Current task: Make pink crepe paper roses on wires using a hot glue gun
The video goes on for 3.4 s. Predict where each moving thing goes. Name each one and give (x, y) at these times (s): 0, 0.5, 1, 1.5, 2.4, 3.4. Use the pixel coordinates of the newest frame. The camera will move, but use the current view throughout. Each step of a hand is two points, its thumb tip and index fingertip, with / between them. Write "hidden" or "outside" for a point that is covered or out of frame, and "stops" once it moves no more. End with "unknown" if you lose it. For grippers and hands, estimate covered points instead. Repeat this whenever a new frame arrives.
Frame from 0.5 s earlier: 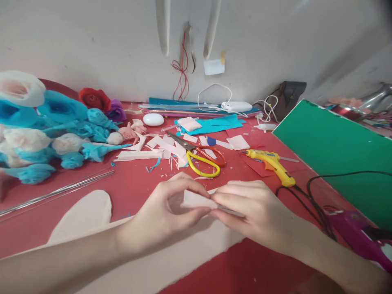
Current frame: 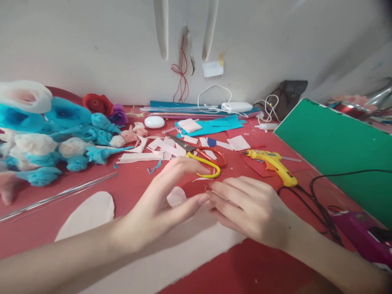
pink crepe paper rose on wire: (203, 207) (196, 213) (199, 204) (202, 196) (201, 206) (200, 204)
left hand: (204, 194)/(210, 176) (238, 190)/(242, 189) (241, 207)/(249, 192) (197, 153)/(193, 163) (212, 216)/(212, 211) (205, 207)/(209, 203)
right hand: (216, 206)/(212, 201) (213, 214)/(209, 207) (216, 210)/(211, 207) (215, 202)/(224, 207) (212, 219)/(227, 220) (250, 167)/(256, 163)

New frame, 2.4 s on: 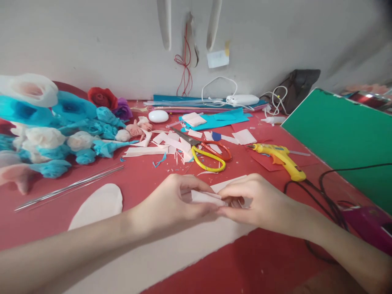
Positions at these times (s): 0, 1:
left hand: (218, 208)/(217, 203) (211, 199)/(214, 196)
right hand: (217, 211)/(233, 213) (256, 161)/(263, 156)

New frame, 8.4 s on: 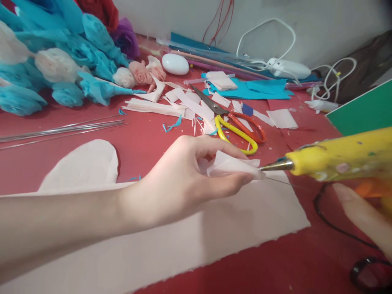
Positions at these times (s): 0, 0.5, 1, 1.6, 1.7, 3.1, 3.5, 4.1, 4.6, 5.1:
yellow hot glue gun: hidden hidden (330, 147) (344, 150) stops
left hand: (251, 175)/(247, 174) (250, 174)/(246, 171) (248, 175)/(241, 170) (252, 178)/(252, 172) (254, 179)/(254, 175) (264, 182)/(257, 181) (263, 180)/(252, 174) (264, 181)/(252, 163) (263, 182)/(251, 162) (257, 185)/(255, 157)

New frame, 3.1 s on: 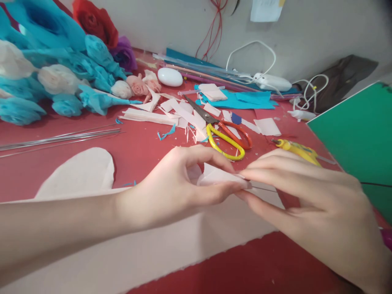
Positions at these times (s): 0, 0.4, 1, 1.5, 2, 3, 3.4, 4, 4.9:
pink crepe paper rose on wire: (220, 176) (218, 174) (217, 174) (217, 175) (217, 177) (221, 167) (235, 155) (290, 241) (279, 212)
left hand: (244, 185)/(239, 184) (243, 184)/(235, 179) (243, 184)/(235, 169) (242, 185)/(235, 168) (239, 188)/(237, 164) (237, 186)/(234, 154) (245, 180)/(242, 177) (262, 206)/(289, 205) (272, 221)/(282, 188)
right hand: (245, 183)/(247, 187) (249, 186)/(244, 182) (247, 183)/(241, 173) (247, 184)/(240, 173) (243, 184)/(236, 175) (246, 179)/(241, 171) (244, 183)/(236, 171) (275, 217)/(279, 199) (250, 195)/(248, 201)

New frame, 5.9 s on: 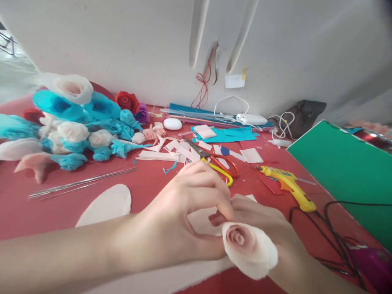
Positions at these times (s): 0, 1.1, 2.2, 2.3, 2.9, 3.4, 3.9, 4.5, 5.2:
pink crepe paper rose on wire: (249, 248) (242, 216) (245, 211) (249, 222) (247, 197) (275, 187) (276, 203) (265, 209) (251, 204)
rounded pink crepe paper petal: (192, 202) (192, 202) (189, 200) (199, 193) (232, 183) (232, 184) (223, 177) (223, 181) (230, 203)
left hand: (237, 234)/(233, 232) (223, 203)/(228, 189) (195, 192)/(191, 197) (201, 186)/(193, 193) (228, 187)/(243, 196) (226, 186)/(230, 197) (220, 174)/(214, 194) (225, 184)/(221, 190) (241, 212)/(267, 192)
right hand: (222, 235)/(222, 238) (235, 208)/(229, 205) (226, 239)/(230, 232) (230, 248)/(235, 235) (230, 215)/(241, 210) (244, 210)/(251, 213) (244, 230)/(253, 236) (235, 240)/(245, 232) (223, 233)/(242, 237)

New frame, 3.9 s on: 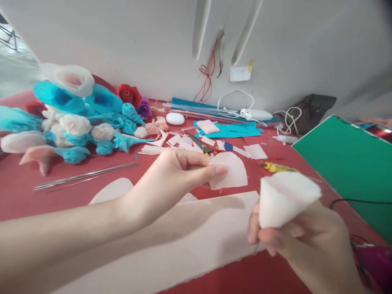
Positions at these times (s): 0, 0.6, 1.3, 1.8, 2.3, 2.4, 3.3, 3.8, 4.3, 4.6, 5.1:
pink crepe paper rose on wire: (285, 198) (273, 204) (258, 200) (260, 200) (258, 191) (253, 186) (250, 185) (227, 228) (233, 232) (229, 232) (227, 224)
rounded pink crepe paper petal: (228, 171) (229, 175) (238, 197) (237, 199) (236, 192) (235, 185) (241, 187) (230, 239) (227, 249) (223, 247) (230, 226)
left hand: (226, 168)/(219, 189) (231, 178)/(227, 185) (249, 207)/(279, 186) (258, 219)/(285, 200) (251, 212)/(276, 187) (248, 206)/(272, 178) (229, 207)/(259, 170) (241, 258)/(272, 213) (234, 252)/(252, 249) (220, 239)/(246, 239) (234, 229)/(240, 239)
right hand: (251, 226)/(260, 232) (241, 235)/(251, 228) (228, 227)/(247, 232) (231, 224)/(242, 226) (228, 229)/(235, 206) (229, 223)/(233, 197) (247, 211)/(241, 207) (245, 249)/(236, 250) (239, 254)/(237, 255) (240, 244)/(233, 240) (238, 242)/(239, 242)

